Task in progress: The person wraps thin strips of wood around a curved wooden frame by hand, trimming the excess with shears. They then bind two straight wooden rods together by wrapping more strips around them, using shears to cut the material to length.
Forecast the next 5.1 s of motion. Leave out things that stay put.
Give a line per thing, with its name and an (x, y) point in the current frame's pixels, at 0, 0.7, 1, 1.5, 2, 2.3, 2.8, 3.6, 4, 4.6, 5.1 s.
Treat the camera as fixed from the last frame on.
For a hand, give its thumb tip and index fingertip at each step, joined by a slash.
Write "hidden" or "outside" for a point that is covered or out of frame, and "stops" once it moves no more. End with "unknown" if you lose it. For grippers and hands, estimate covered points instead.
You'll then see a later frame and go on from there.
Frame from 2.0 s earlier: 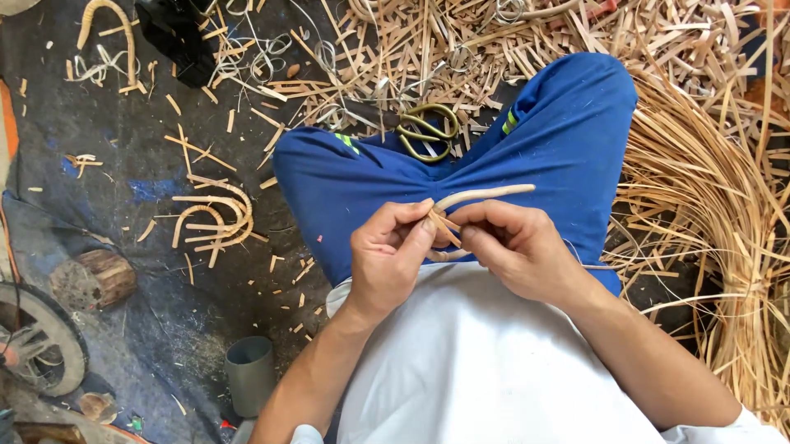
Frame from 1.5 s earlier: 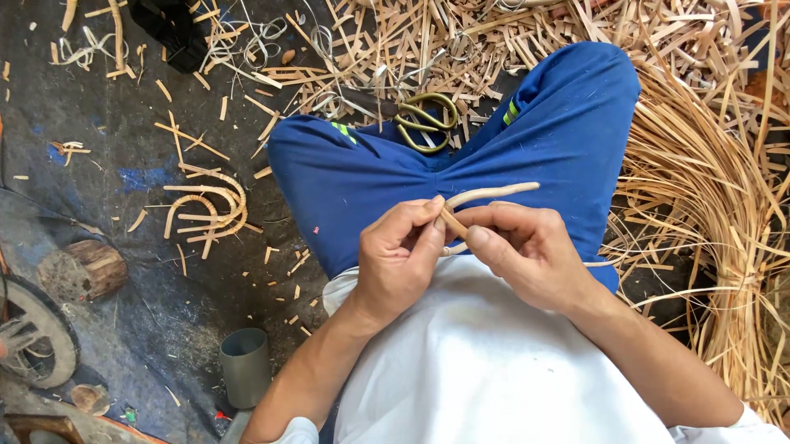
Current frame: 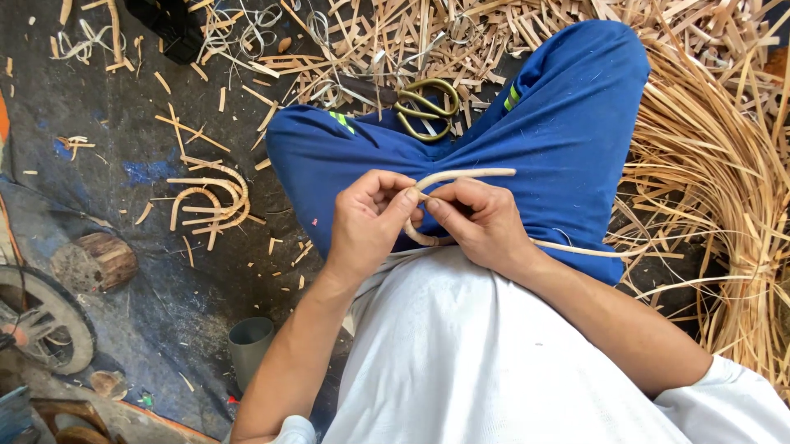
U-shaped wooden frame: (416, 191) (394, 198) (389, 197) (399, 204) (420, 189) (423, 186) (416, 189) (410, 181) (410, 180) (424, 182) (414, 179)
long thin wooden strip: (549, 245) (534, 236) (484, 203) (463, 165) (365, 88) (479, 60) (365, 72) (317, 92) (272, 97) (429, 195) (494, 274)
left hand: (414, 192)/(415, 186) (400, 196)/(402, 191) (393, 199)/(393, 194) (398, 207)/(399, 200) (420, 192)/(413, 191) (425, 187)/(414, 177) (418, 189)/(419, 180) (408, 184)/(405, 176) (411, 183)/(409, 178) (424, 192)/(423, 181) (412, 183)/(411, 176)
right hand: (433, 204)/(430, 206) (457, 219)/(457, 216) (449, 205)/(454, 204) (462, 169)/(459, 174) (406, 100)/(370, 96) (408, 168)/(370, 153) (437, 243)/(426, 231) (426, 183)/(416, 182) (418, 184)/(408, 187) (450, 246)/(461, 244) (429, 187)/(418, 194)

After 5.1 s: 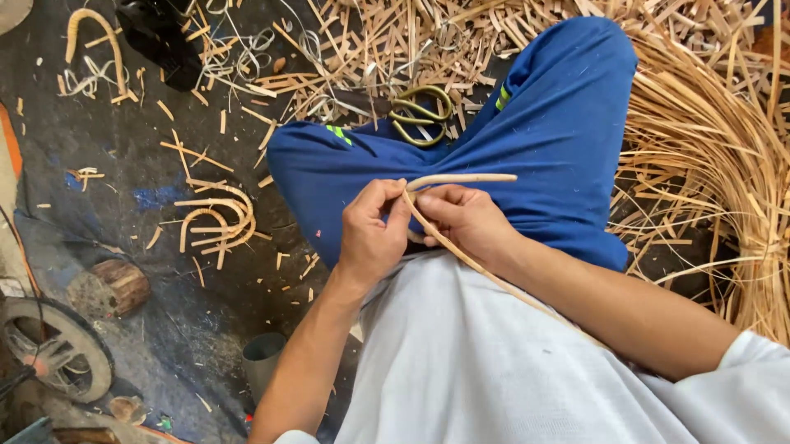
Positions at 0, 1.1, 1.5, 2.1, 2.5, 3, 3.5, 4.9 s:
U-shaped wooden frame: (409, 190) (409, 188) (413, 190) (413, 191) (412, 196) (383, 186) (417, 240) (418, 260)
long thin wooden strip: (494, 279) (485, 281) (491, 284) (512, 283) (511, 266) (382, 142) (556, 191) (505, 255)
left hand: (406, 194)/(406, 188) (409, 197)/(405, 188) (411, 196)/(409, 189) (409, 200)/(411, 186) (407, 202)/(407, 190) (382, 195)/(381, 187) (413, 241)/(418, 239) (416, 270)/(419, 256)
right hand: (425, 197)/(414, 204) (418, 184)/(416, 180) (425, 229)/(422, 233) (438, 221)/(438, 239) (424, 205)/(415, 205) (388, 174)/(387, 166) (441, 236)/(438, 225) (460, 285)/(472, 292)

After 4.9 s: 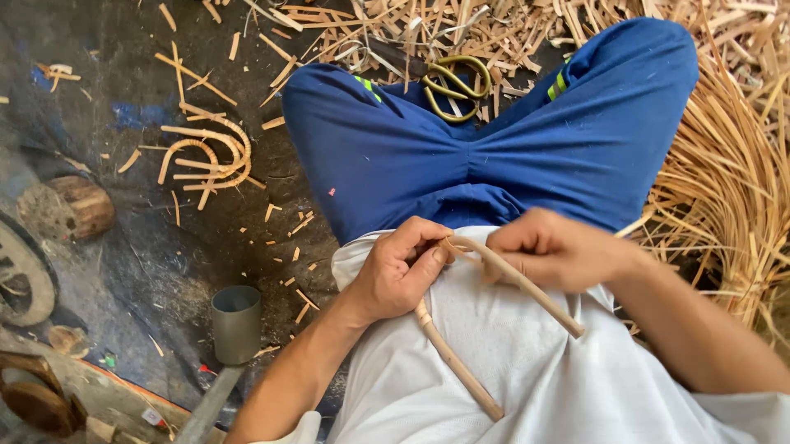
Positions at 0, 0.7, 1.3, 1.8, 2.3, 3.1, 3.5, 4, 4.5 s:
U-shaped wooden frame: (447, 243) (441, 248) (442, 256) (444, 253) (459, 249) (571, 187) (548, 176) (522, 214) (534, 198)
long thin wooden strip: (543, 257) (528, 257) (541, 262) (613, 264) (459, 221) (554, 217) (545, 186) (541, 214) (539, 206)
left hand: (443, 253)/(449, 239) (440, 258)/(446, 241) (438, 264)/(443, 251) (442, 261)/(444, 246) (457, 271)/(457, 252) (550, 205)/(558, 206) (549, 193)/(556, 188) (537, 214)/(535, 195) (560, 204)/(557, 183)
right hand: (491, 277)/(497, 287) (473, 262)/(473, 246) (469, 257)/(474, 240) (486, 286)/(489, 274) (463, 220)/(466, 207) (567, 251)/(567, 241) (552, 194)/(531, 181) (545, 216)/(521, 204) (551, 206)/(527, 199)

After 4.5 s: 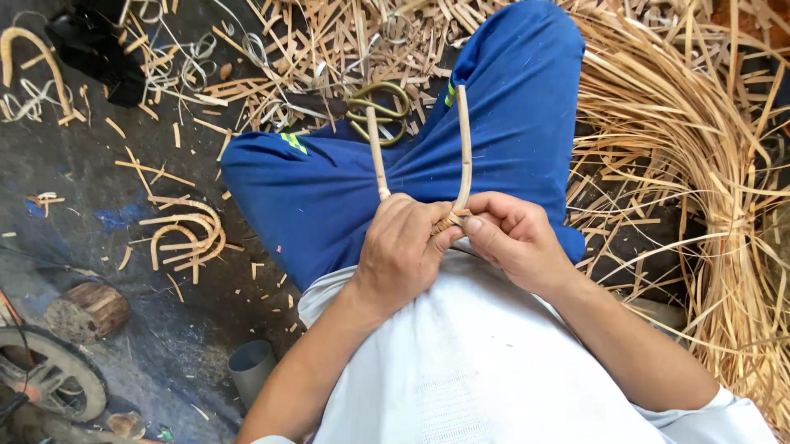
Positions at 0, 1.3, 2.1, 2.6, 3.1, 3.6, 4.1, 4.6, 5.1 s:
U-shaped wooden frame: (444, 222) (413, 207) (379, 200) (370, 202) (369, 205) (367, 198) (395, 219) (394, 225) (395, 249)
long thin wooden strip: (462, 221) (428, 197) (395, 200) (389, 191) (386, 198) (391, 205) (417, 225) (428, 226) (428, 247)
left hand: (460, 228)/(449, 210) (394, 203)/(412, 188) (381, 210)/(379, 181) (372, 217)/(370, 184) (370, 216)/(371, 189) (372, 200)/(373, 185) (377, 204)/(398, 202) (387, 234)/(404, 209) (406, 257)/(394, 233)
right hand: (470, 220)/(451, 216) (442, 194)/(431, 203) (405, 196)/(398, 204) (398, 186)/(392, 198) (397, 196)/(396, 206) (404, 212)/(404, 213) (428, 226)/(414, 215) (439, 234)/(439, 236) (438, 257)/(434, 252)

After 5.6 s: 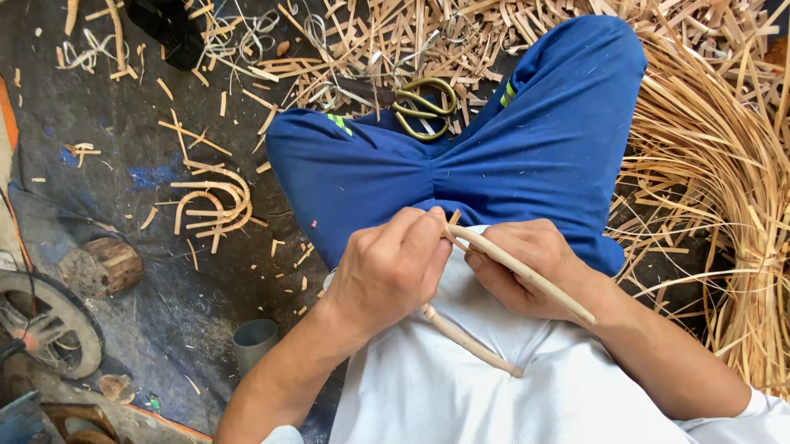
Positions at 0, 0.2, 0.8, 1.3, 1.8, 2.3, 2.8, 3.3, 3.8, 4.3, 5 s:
U-shaped wooden frame: (446, 229) (445, 230) (431, 255) (518, 254) (417, 218) (420, 213) (444, 225) (446, 216) (433, 216) (423, 224) (413, 250)
long thin wooden strip: (460, 245) (459, 247) (464, 263) (478, 197) (472, 191) (444, 224) (467, 209) (655, 94) (450, 232) (451, 237) (434, 262)
left hand: (444, 239)/(442, 210) (445, 234)/(443, 216) (460, 264)/(455, 241) (493, 273)/(505, 258) (432, 220)/(425, 203) (409, 214)/(423, 199) (436, 227)/(451, 216) (442, 215)/(439, 212) (420, 214)/(432, 209) (408, 222)/(422, 210) (406, 237)/(400, 245)
right hand: (471, 259)/(466, 249) (471, 266)/(471, 264) (483, 274)/(472, 264) (522, 238)/(511, 257) (491, 256)/(496, 214) (459, 239)/(463, 238) (471, 221)/(470, 214) (481, 187)/(459, 176) (470, 260)/(467, 248) (473, 245)/(480, 278) (453, 282)/(463, 293)

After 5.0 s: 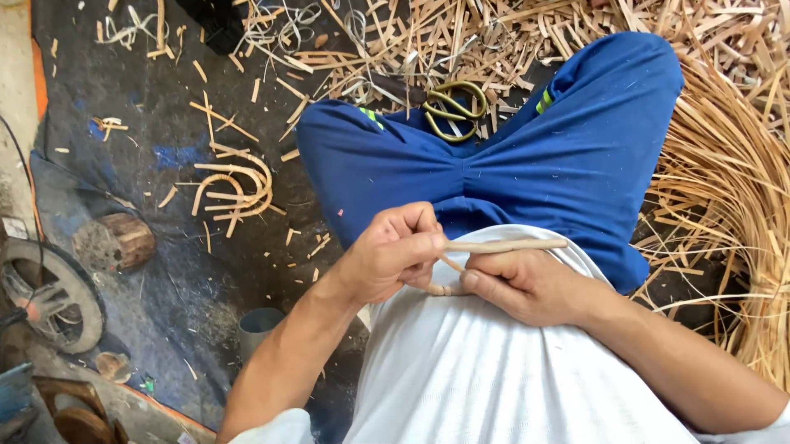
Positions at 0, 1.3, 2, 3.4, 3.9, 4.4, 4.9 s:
U-shaped wooden frame: (441, 248) (445, 224) (429, 231) (463, 243) (465, 235) (451, 237) (527, 221)
long thin wooden strip: (454, 265) (619, 223) (447, 238) (475, 260) (470, 217) (598, 257) (521, 241)
left hand: (436, 235)/(429, 242) (443, 223)/(450, 212) (419, 234)/(428, 220) (461, 244)/(466, 241) (460, 240)/(462, 225) (448, 238)/(458, 225) (518, 227)/(526, 213)
right hand: (472, 285)/(479, 298) (479, 269)/(473, 249) (459, 245)/(450, 250) (488, 277)/(480, 280) (491, 218)/(485, 205) (480, 277)/(472, 281) (528, 246)/(515, 244)

